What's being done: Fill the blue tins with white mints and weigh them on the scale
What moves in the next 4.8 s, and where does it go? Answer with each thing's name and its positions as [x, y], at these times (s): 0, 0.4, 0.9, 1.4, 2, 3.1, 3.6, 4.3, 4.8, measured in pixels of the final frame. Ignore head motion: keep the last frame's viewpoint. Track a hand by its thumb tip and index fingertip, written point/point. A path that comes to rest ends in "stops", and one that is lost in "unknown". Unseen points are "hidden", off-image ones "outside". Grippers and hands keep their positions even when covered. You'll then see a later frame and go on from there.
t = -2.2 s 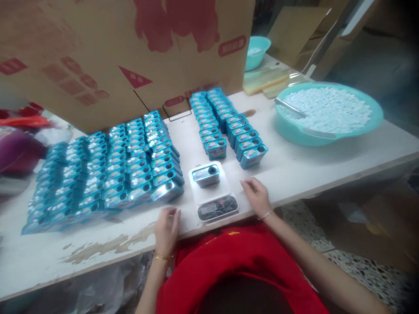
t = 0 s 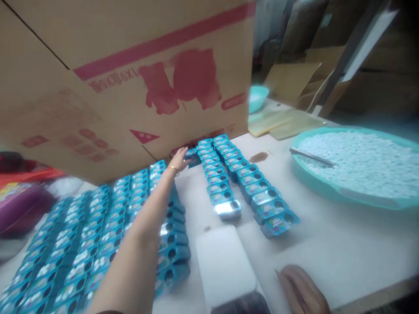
blue mint tin: [173, 277] [170, 279] [174, 280] [216, 268] [208, 275] stops
left hand: [190, 160]/[189, 151] [169, 298]/[168, 283] outside [221, 296]/[219, 287] outside unknown
right hand: [286, 283]/[281, 278] [282, 282]/[282, 284] [252, 268]/[249, 273] [248, 272]/[243, 274] [265, 277]/[263, 281] [343, 164]/[358, 166] [362, 148]/[363, 156] [244, 254]/[247, 252] [215, 282]/[209, 275]

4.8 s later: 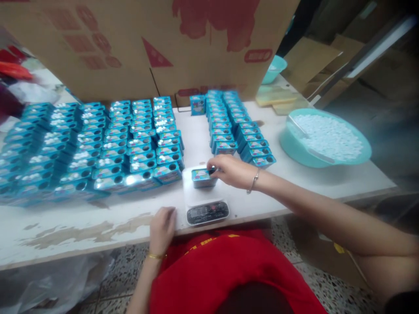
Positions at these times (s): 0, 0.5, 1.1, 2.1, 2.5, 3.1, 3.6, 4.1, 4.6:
blue mint tin: [204, 177] [204, 177] [204, 177] [229, 153] stops
blue mint tin: [167, 173] [167, 173] [167, 173] [167, 173] [167, 168] [204, 170] [203, 175] stops
left hand: [175, 213]/[175, 213] [176, 213]/[176, 212] [176, 213]/[176, 213] [229, 158]/[228, 145] [172, 176]/[170, 167] [209, 176]/[205, 176] [180, 188]/[177, 181] [173, 211]/[169, 204] [173, 212]/[170, 206]
right hand: [213, 174]/[208, 172] [225, 161]/[231, 166] [208, 166]/[208, 169] [253, 193]/[247, 199] [236, 191]/[232, 197] [234, 191]/[231, 195] [246, 194]/[245, 190] [232, 177]/[231, 176] [212, 172]/[205, 168]

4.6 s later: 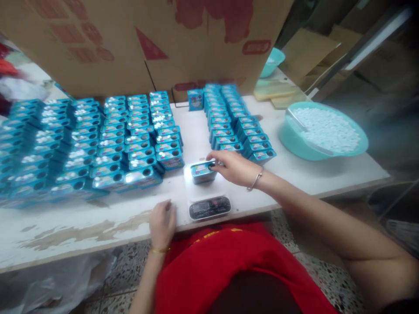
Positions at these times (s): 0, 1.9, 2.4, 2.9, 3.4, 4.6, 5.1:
handful of white mints: hidden hidden hidden [319, 120] [215, 164] [222, 177] [247, 173]

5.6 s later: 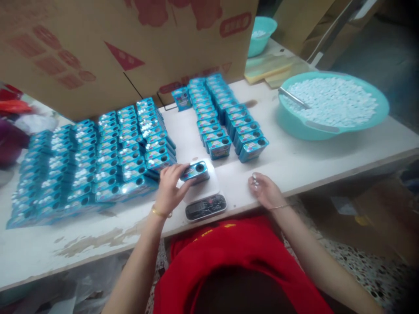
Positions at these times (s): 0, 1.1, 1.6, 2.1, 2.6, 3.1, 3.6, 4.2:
blue mint tin: [194, 173] [194, 173] [179, 116] [184, 106] stops
blue mint tin: [160, 161] [160, 161] [160, 161] [160, 161] [160, 161] [197, 174] [193, 176] [193, 176]
handful of white mints: [255, 181] [251, 180] [249, 180] [250, 179] [251, 184] [248, 192] [241, 194] hidden
left hand: [194, 179]/[189, 165] [193, 176]/[188, 160] [181, 116]/[179, 109] [172, 119]/[170, 110] [164, 164]/[164, 164] [201, 178]/[198, 176] [165, 203]/[164, 202] [176, 194]/[174, 182]
right hand: [255, 176]/[256, 177] [250, 175]/[250, 174] [248, 172]/[247, 174] [247, 172]/[246, 174] [249, 178]/[248, 177] [246, 188]/[244, 187] [233, 197]/[234, 197] [196, 172]/[193, 175]

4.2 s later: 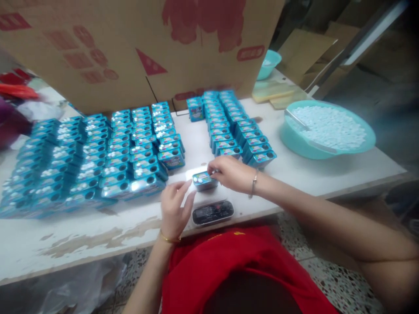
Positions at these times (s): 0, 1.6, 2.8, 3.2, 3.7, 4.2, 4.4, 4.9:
left hand: [192, 194]/[192, 181] [189, 184]/[188, 177] [178, 212]/[177, 209] stops

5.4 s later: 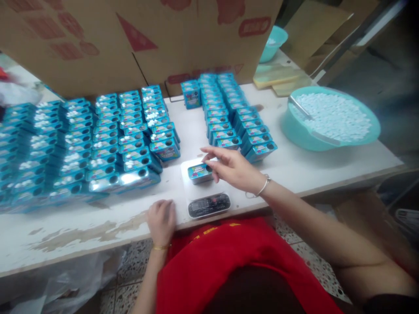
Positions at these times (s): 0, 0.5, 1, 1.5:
blue mint tin: [200, 173] [200, 173] [187, 121] [191, 87]
left hand: [173, 205]/[172, 202] [183, 197]/[174, 183] [195, 125]/[189, 117] [190, 94]/[192, 88]
right hand: [207, 163]/[198, 153] [240, 157]/[236, 154] [251, 185]/[247, 181] [250, 186]/[247, 182]

